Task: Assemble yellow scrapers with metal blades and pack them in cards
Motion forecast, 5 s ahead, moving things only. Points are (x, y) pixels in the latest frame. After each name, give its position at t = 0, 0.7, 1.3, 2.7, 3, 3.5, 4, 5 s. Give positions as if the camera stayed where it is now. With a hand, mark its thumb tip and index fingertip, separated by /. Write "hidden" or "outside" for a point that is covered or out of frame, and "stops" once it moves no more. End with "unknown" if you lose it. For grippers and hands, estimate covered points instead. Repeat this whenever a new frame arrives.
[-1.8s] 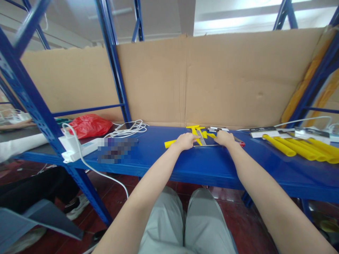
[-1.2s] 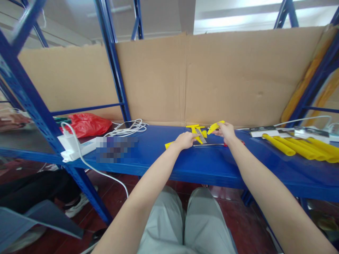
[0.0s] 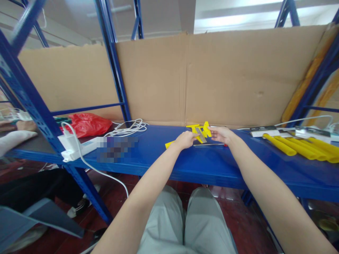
yellow scraper clamp plate: (207, 130) (202, 133) (201, 137) stops
left hand: (196, 139)/(200, 135) (195, 140)/(199, 128) (197, 140)/(200, 129) (196, 138)/(199, 135) (194, 139)/(199, 132) (195, 138)/(199, 130) (196, 140)/(201, 136) (196, 139)/(201, 136)
right hand: (207, 129)/(207, 129) (200, 130)/(204, 133) (200, 132)/(203, 135) (201, 136)/(203, 137) (200, 137)/(202, 138) (197, 135)/(201, 137) (224, 132)/(222, 133) (224, 137)/(222, 138)

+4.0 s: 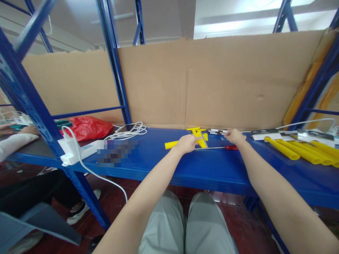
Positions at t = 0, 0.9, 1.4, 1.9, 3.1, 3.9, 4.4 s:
metal scraper blade: (204, 140) (204, 140) (207, 143) (207, 143) (208, 146) (206, 141) (204, 137)
right hand: (225, 135)/(223, 136) (226, 140)/(223, 141) (219, 144)/(222, 143) unknown

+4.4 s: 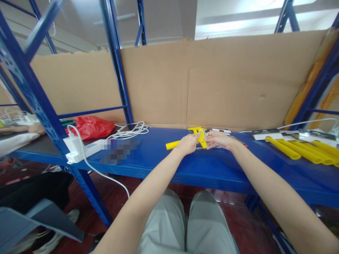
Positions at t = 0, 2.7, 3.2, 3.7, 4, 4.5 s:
yellow scraper handle: (184, 143) (182, 151) stops
yellow scraper clamp plate: (202, 139) (187, 133) (189, 134) stops
left hand: (197, 142)/(200, 132) (191, 139)/(191, 136) (193, 140)/(193, 139) (192, 139)/(193, 139) (192, 140)/(193, 139) (195, 140)/(195, 139)
right hand: (202, 141)/(204, 139) (231, 138)/(238, 138) unknown

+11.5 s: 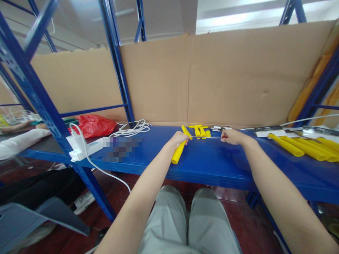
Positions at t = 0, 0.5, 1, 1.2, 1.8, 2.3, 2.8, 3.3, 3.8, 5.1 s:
yellow scraper handle: (180, 149) (179, 148) (179, 148) (179, 148) (178, 148) (174, 147) stops
yellow scraper clamp plate: (186, 133) (185, 133) (184, 133) (184, 133) (182, 133) (178, 132) stops
red-handled screwdriver: (221, 138) (220, 136) (219, 134) (219, 132) (216, 132) (211, 138) (210, 136) (211, 135) (211, 138) (211, 138)
left hand: (189, 139)/(190, 139) (188, 139)/(189, 139) (188, 139)/(188, 139) (187, 139)/(187, 139) (184, 138)/(185, 138) (180, 138)/(181, 138) stops
right hand: (221, 139)/(221, 140) (220, 138)/(220, 138) (220, 136)/(219, 133) (220, 134)/(219, 132) (215, 132)/(214, 132) (212, 140)/(210, 135) (211, 137)/(212, 136) (211, 136)/(212, 136) (211, 140)/(214, 143) (210, 140)/(214, 143)

